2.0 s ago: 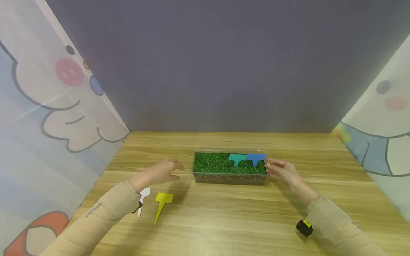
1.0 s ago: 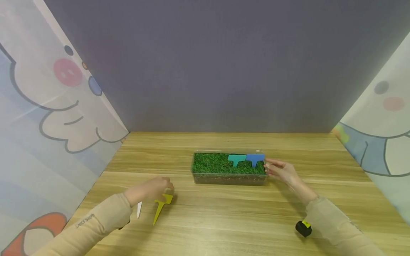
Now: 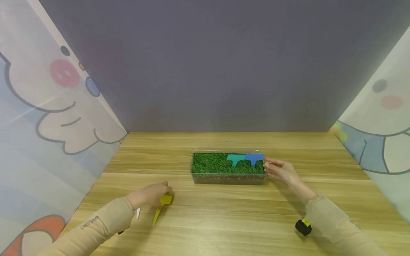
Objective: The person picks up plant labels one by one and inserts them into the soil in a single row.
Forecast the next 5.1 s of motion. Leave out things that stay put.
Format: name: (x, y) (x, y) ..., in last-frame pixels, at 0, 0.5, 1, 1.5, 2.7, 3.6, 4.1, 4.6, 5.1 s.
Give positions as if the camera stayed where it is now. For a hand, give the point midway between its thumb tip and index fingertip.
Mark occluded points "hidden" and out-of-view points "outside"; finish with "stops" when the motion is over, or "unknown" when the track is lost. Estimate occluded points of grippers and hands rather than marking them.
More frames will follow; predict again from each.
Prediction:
yellow plant label: (163, 202) (163, 202) (163, 201) (163, 201) (169, 198) (182, 180) (191, 170) (201, 160) (207, 155)
left hand: (162, 208) (163, 208) (161, 206) (161, 208) (170, 197) (183, 179) (193, 168) (203, 158) (210, 153)

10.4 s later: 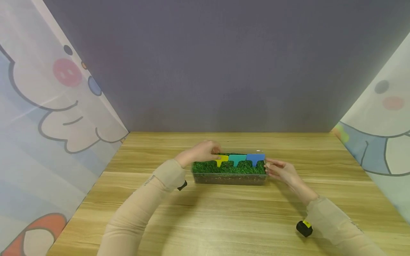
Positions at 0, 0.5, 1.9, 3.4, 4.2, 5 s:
left hand: (222, 158) (212, 157) (178, 166) (141, 199) (140, 202) (138, 202)

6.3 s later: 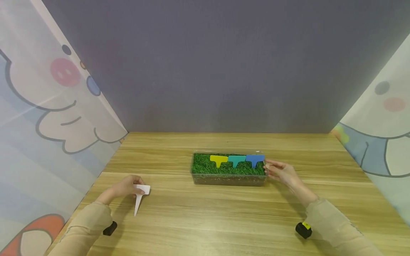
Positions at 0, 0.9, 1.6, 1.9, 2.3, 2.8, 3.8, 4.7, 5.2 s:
white plant label: (140, 193) (148, 182) (158, 171) (162, 167) (169, 160) (180, 154) (194, 152) (200, 155) (201, 157)
left hand: (140, 195) (147, 183) (156, 171) (162, 167) (168, 160) (179, 153) (194, 152) (200, 155) (201, 157)

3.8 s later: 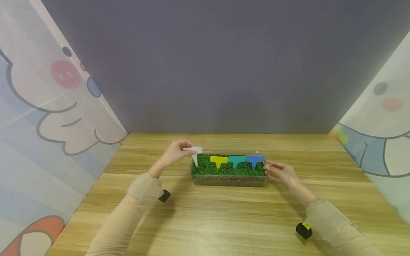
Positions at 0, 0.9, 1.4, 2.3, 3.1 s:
white plant label: (194, 153) (200, 155) (201, 157) (202, 161) (202, 161)
left hand: (194, 152) (200, 156) (201, 158) (202, 162) (202, 161)

